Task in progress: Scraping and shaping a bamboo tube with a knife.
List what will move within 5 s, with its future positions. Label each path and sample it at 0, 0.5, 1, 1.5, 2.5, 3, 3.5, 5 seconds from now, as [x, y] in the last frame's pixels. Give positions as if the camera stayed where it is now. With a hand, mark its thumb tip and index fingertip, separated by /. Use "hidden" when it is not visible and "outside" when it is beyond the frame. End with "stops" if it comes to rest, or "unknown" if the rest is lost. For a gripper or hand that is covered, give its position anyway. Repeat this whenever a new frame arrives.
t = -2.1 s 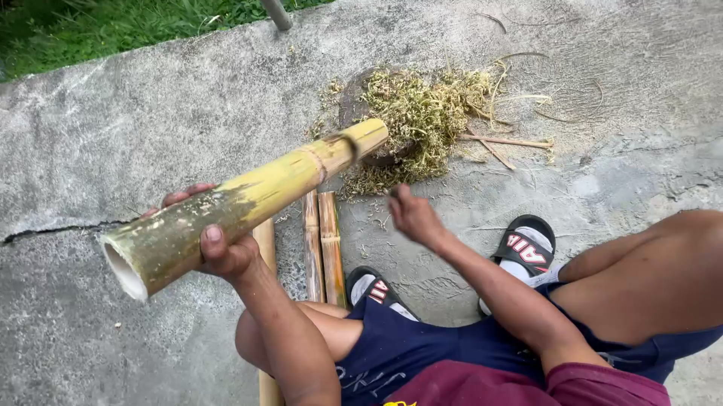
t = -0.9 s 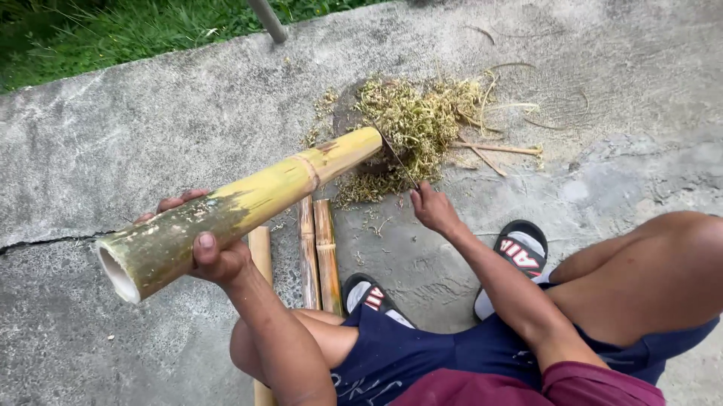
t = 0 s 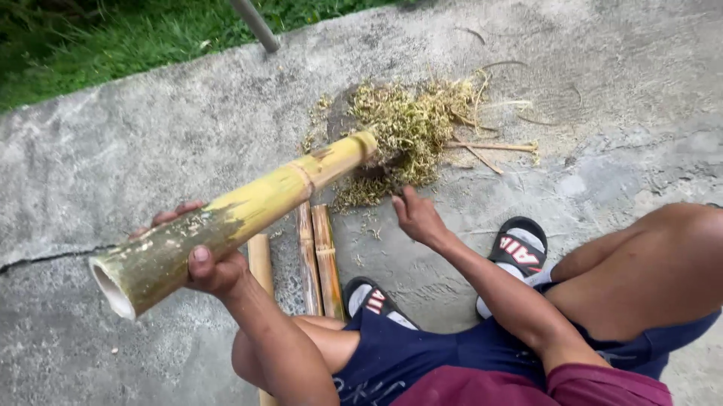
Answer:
thick hollow bamboo tube: [237, 213] [242, 214] [242, 212] [239, 211] [240, 212] [241, 217] [252, 213] [244, 219]
long-bladed knife: [377, 164] [344, 180] [356, 172] [369, 166] [327, 186] [387, 169] [330, 193] [352, 186]
left hand: [195, 246]/[126, 233] [202, 246]/[136, 232] [200, 237]/[138, 232] [199, 234]/[139, 230] [195, 231]/[130, 243] [189, 235]/[136, 239] [196, 227]/[150, 238] [191, 226]/[147, 240]
right hand: [395, 199]/[402, 194] [378, 218]/[381, 210] [379, 209]/[384, 203] [386, 204]/[395, 201] [368, 226]/[372, 212] [396, 202]/[403, 203] [366, 233]/[370, 219] [383, 214]/[388, 209]

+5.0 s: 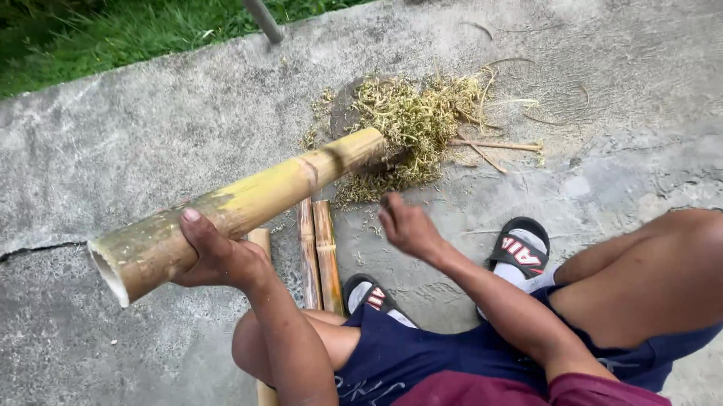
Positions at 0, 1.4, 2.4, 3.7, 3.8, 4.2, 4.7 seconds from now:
long-bladed knife: [352, 174] [314, 187] [329, 173] [371, 155] [384, 158] [395, 149] [380, 152]
left hand: [188, 217]/[145, 231] [206, 229]/[155, 242] [201, 242]/[154, 255] [199, 227]/[132, 236] [205, 231]/[135, 241] [204, 224]/[132, 232] [201, 230]/[139, 228]
right hand: [384, 202]/[389, 197] [361, 233]/[365, 217] [364, 223]/[370, 214] [383, 200]/[387, 194] [396, 180]/[403, 174] [404, 188]/[410, 187] [397, 186]/[402, 185]

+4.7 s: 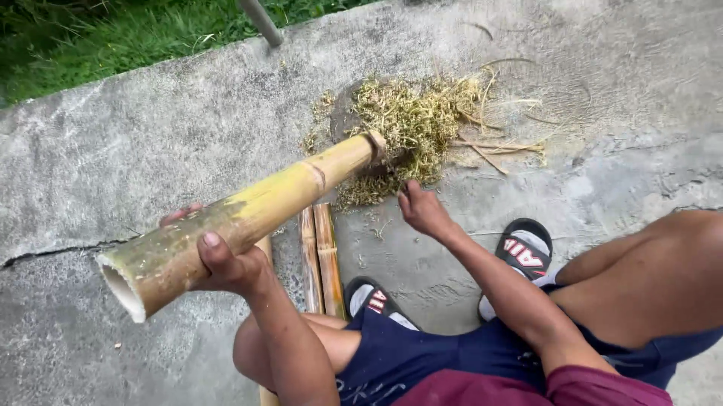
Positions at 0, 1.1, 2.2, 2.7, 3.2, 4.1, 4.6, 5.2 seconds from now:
long-bladed knife: [384, 159] [370, 170] [330, 185] [321, 185] [354, 164] [343, 176] [384, 156] [378, 156]
left hand: [207, 237]/[146, 235] [208, 236]/[134, 245] [214, 242]/[134, 250] [214, 233]/[143, 242] [216, 234]/[152, 235] [206, 233]/[148, 233] [197, 237]/[135, 244] [203, 231]/[136, 243]
right hand: [400, 193]/[406, 192] [386, 203]/[395, 205] [367, 221]/[371, 211] [361, 228]/[368, 217] [378, 205]/[384, 197] [372, 203]/[375, 196] [398, 187]/[404, 192] [394, 188]/[400, 189]

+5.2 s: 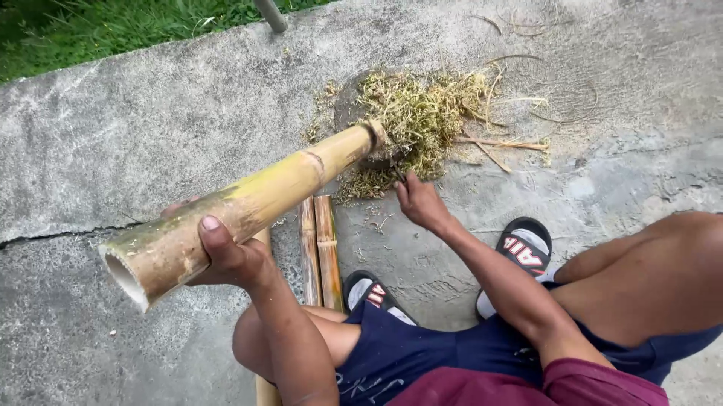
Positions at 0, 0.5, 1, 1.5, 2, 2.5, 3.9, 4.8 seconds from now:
long-bladed knife: [383, 151] [373, 156] [353, 171] [336, 172] [329, 177] [370, 163] [369, 156] [375, 149]
left hand: [208, 223]/[139, 232] [206, 221]/[144, 226] [208, 219]/[159, 212] [208, 217]/[159, 213] [199, 221]/[151, 226] [201, 222]/[151, 229] [190, 227]/[137, 231] [199, 221]/[154, 219]
right hand: [398, 184]/[404, 186] [393, 188]/[394, 188] [380, 207]/[382, 197] [371, 211]/[375, 199] [368, 215]/[372, 203] [386, 204]/[389, 202] [390, 201]/[394, 196] [393, 196]/[400, 196]

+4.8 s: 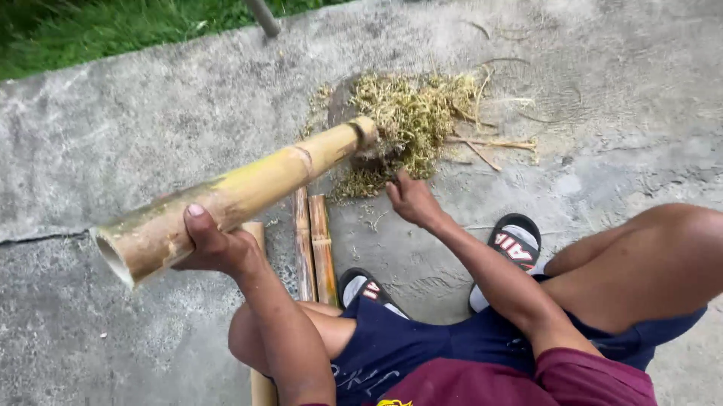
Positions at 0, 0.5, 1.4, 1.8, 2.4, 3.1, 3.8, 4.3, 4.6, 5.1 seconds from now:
thick hollow bamboo tube: [238, 194] [241, 191] [251, 181] [264, 181] stops
long-bladed knife: [372, 151] [407, 157] [402, 158] [367, 164] [392, 143] [367, 159] [395, 149] [411, 156] [360, 154] [404, 141]
left hand: [199, 220]/[154, 218] [196, 214]/[145, 209] [236, 190]/[172, 176] [252, 190]/[184, 173] [248, 205]/[178, 186] [239, 211]/[173, 190] [230, 213]/[171, 188] [231, 216]/[171, 190] stops
right hand: [390, 197]/[396, 197] [415, 193]/[421, 183] [413, 205]/[420, 188] [391, 205]/[395, 193] [407, 174]/[407, 176] [397, 180]/[398, 181] [413, 184]/[415, 188] [420, 181]/[425, 190] [399, 193]/[402, 191] [423, 173]/[423, 179]

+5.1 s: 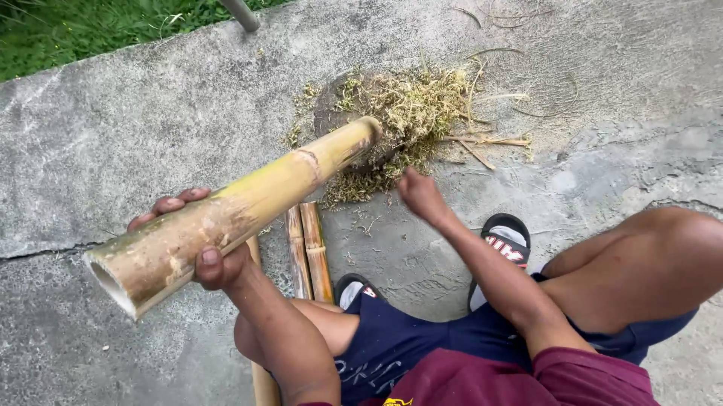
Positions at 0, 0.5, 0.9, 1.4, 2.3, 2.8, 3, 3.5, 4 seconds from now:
thick hollow bamboo tube: [238, 208] [239, 209] [243, 201] [251, 199] [242, 208] [238, 210] [238, 209] stops
long-bladed knife: [384, 147] [394, 152] [375, 154] [335, 163] [347, 160] [356, 162] [349, 167] [325, 163] [360, 156]
left hand: [207, 246]/[136, 220] [209, 246]/[137, 219] [207, 239]/[142, 212] [215, 225]/[148, 213] [215, 229]/[121, 223] [212, 237]/[125, 235] [212, 233]/[128, 235] [208, 232]/[130, 231] [199, 231]/[121, 231]
right hand: [404, 177]/[404, 183] [409, 175]/[410, 178] [397, 179]/[397, 185] [369, 209]/[367, 199] [376, 204]/[374, 181] [375, 197]/[376, 180] [369, 201]/[370, 183] [360, 203]/[364, 191] [379, 193]/[379, 182]

